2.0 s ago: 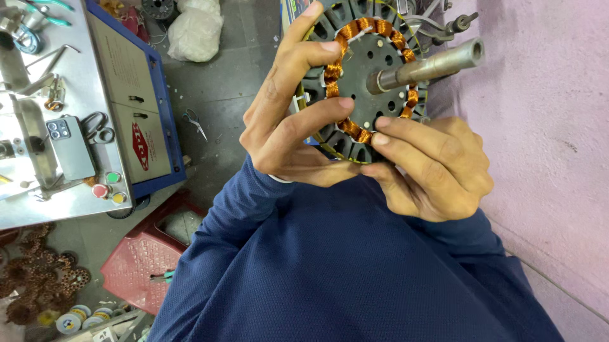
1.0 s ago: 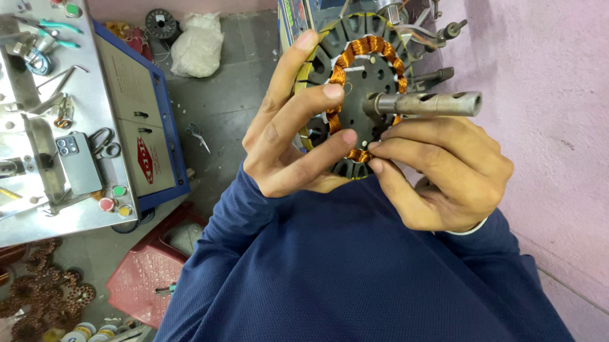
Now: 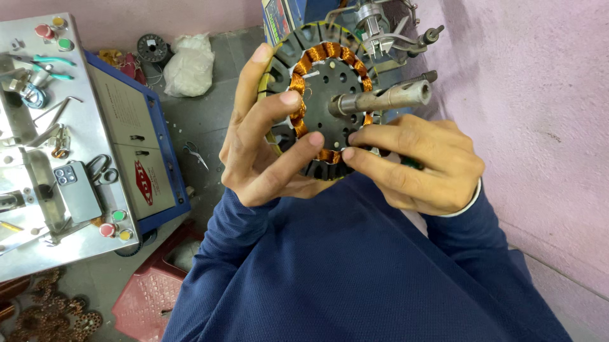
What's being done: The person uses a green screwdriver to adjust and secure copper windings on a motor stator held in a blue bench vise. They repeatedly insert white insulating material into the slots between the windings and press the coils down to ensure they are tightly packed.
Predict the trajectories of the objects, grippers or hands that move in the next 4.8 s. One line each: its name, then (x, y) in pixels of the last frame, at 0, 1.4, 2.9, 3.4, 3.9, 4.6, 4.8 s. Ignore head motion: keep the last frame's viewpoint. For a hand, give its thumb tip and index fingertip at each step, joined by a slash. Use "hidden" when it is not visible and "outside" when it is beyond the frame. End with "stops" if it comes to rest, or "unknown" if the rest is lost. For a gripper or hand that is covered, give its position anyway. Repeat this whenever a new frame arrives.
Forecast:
motor stator with copper windings and steel shaft: (329, 105) (333, 110) (359, 188) (367, 199) (362, 203) (353, 207) (351, 204)
green-handled screwdriver: (411, 162) hidden hidden hidden (400, 178) (390, 183) (391, 179)
left hand: (354, 151)/(315, 132) (350, 184)/(307, 135) (310, 236)/(332, 177) (322, 236)/(351, 192) (344, 213)/(364, 164) (349, 192)/(349, 174) (345, 190)/(346, 173)
right hand: (352, 151)/(346, 151) (330, 188)/(351, 152) (378, 173)/(379, 127) (376, 180)/(386, 169) (372, 198)/(382, 169) (363, 189)/(376, 173) (363, 186)/(372, 171)

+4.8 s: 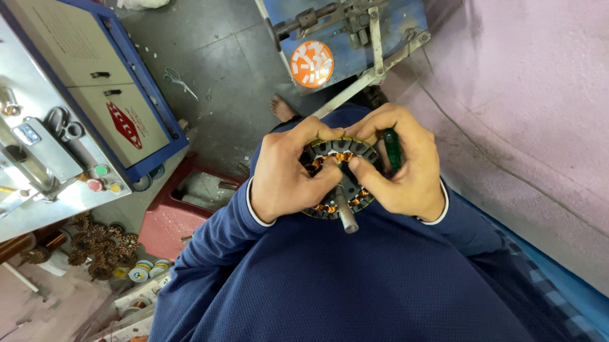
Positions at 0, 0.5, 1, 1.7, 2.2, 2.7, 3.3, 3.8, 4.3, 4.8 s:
motor stator with copper windings and steel shaft: (341, 180) (333, 177) (334, 174) (330, 172) (331, 167) stops
green-handled screwdriver: (391, 144) (378, 135) (380, 136) (489, 80) (416, 104) (418, 113) (412, 130) (420, 121) (420, 126) (404, 153)
left hand: (333, 162)/(333, 140) (324, 161)/(330, 137) (324, 157)/(329, 135) (316, 149)/(319, 133) (316, 146)/(323, 124) (319, 146)/(321, 129) (320, 146)/(320, 128) (321, 147)/(319, 129) (320, 145)/(317, 130) (324, 142)/(320, 131)
right hand: (355, 155)/(365, 136) (350, 152)/(360, 133) (345, 152)/(354, 128) (507, 76)/(535, 26) (388, 116)/(470, 58) (378, 123)/(499, 58) (374, 132)/(488, 84) (382, 126)/(508, 74) (383, 129)/(496, 89) (366, 137)/(458, 135)

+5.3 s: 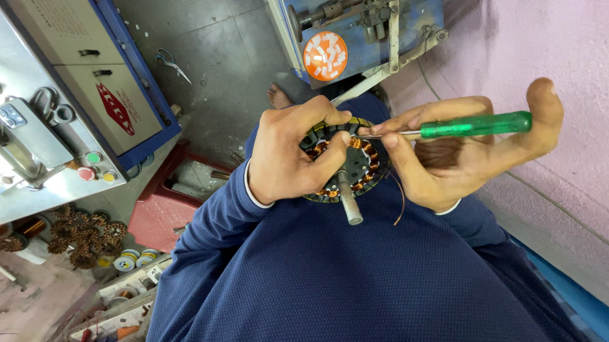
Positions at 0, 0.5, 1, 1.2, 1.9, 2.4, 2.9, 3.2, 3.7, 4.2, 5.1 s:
green-handled screwdriver: (442, 128) (422, 154) (439, 133) (446, 125) (433, 109) (435, 119) (398, 156) (440, 126) (427, 138) stops
left hand: (341, 137)/(336, 125) (344, 147)/(340, 119) (344, 142)/(337, 118) (343, 142)/(337, 118) (341, 147)/(337, 117) (344, 146)/(338, 116) (340, 144)/(336, 112) (341, 140)/(332, 114) (346, 139)/(330, 114) (346, 136)/(332, 112) (337, 135)/(331, 107)
right hand: (398, 131)/(538, 93) (378, 146)/(434, 121) (397, 132)/(527, 109) (400, 129)/(539, 90) (389, 122)/(517, 67) (394, 129)/(518, 75) (375, 151)/(401, 152) (397, 127)/(533, 104) (385, 135)/(499, 130) (388, 134)/(489, 136) (384, 130)/(493, 127)

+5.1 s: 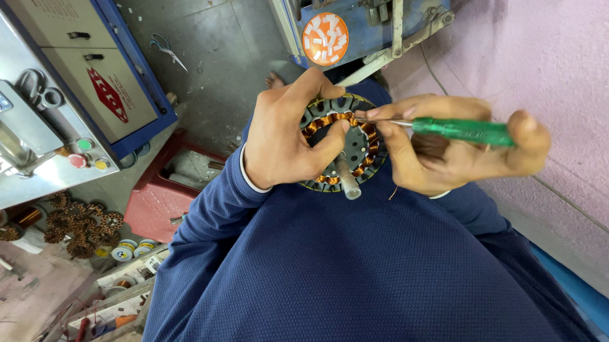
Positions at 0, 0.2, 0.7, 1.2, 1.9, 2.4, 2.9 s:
green-handled screwdriver: (435, 126) (415, 143) (443, 103) (431, 130) (438, 123) (430, 129) (425, 122)
left hand: (339, 124)/(332, 95) (341, 125)/(334, 93) (340, 124)/(330, 96) (341, 125)/(334, 97) (324, 126)/(333, 94) (336, 125)/(336, 95) (338, 125)/(337, 97)
right hand: (388, 119)/(509, 116) (372, 128)/(464, 137) (395, 105)/(528, 69) (388, 121)/(519, 130) (397, 111)/(538, 122) (387, 121)/(533, 130) (378, 115)/(510, 120)

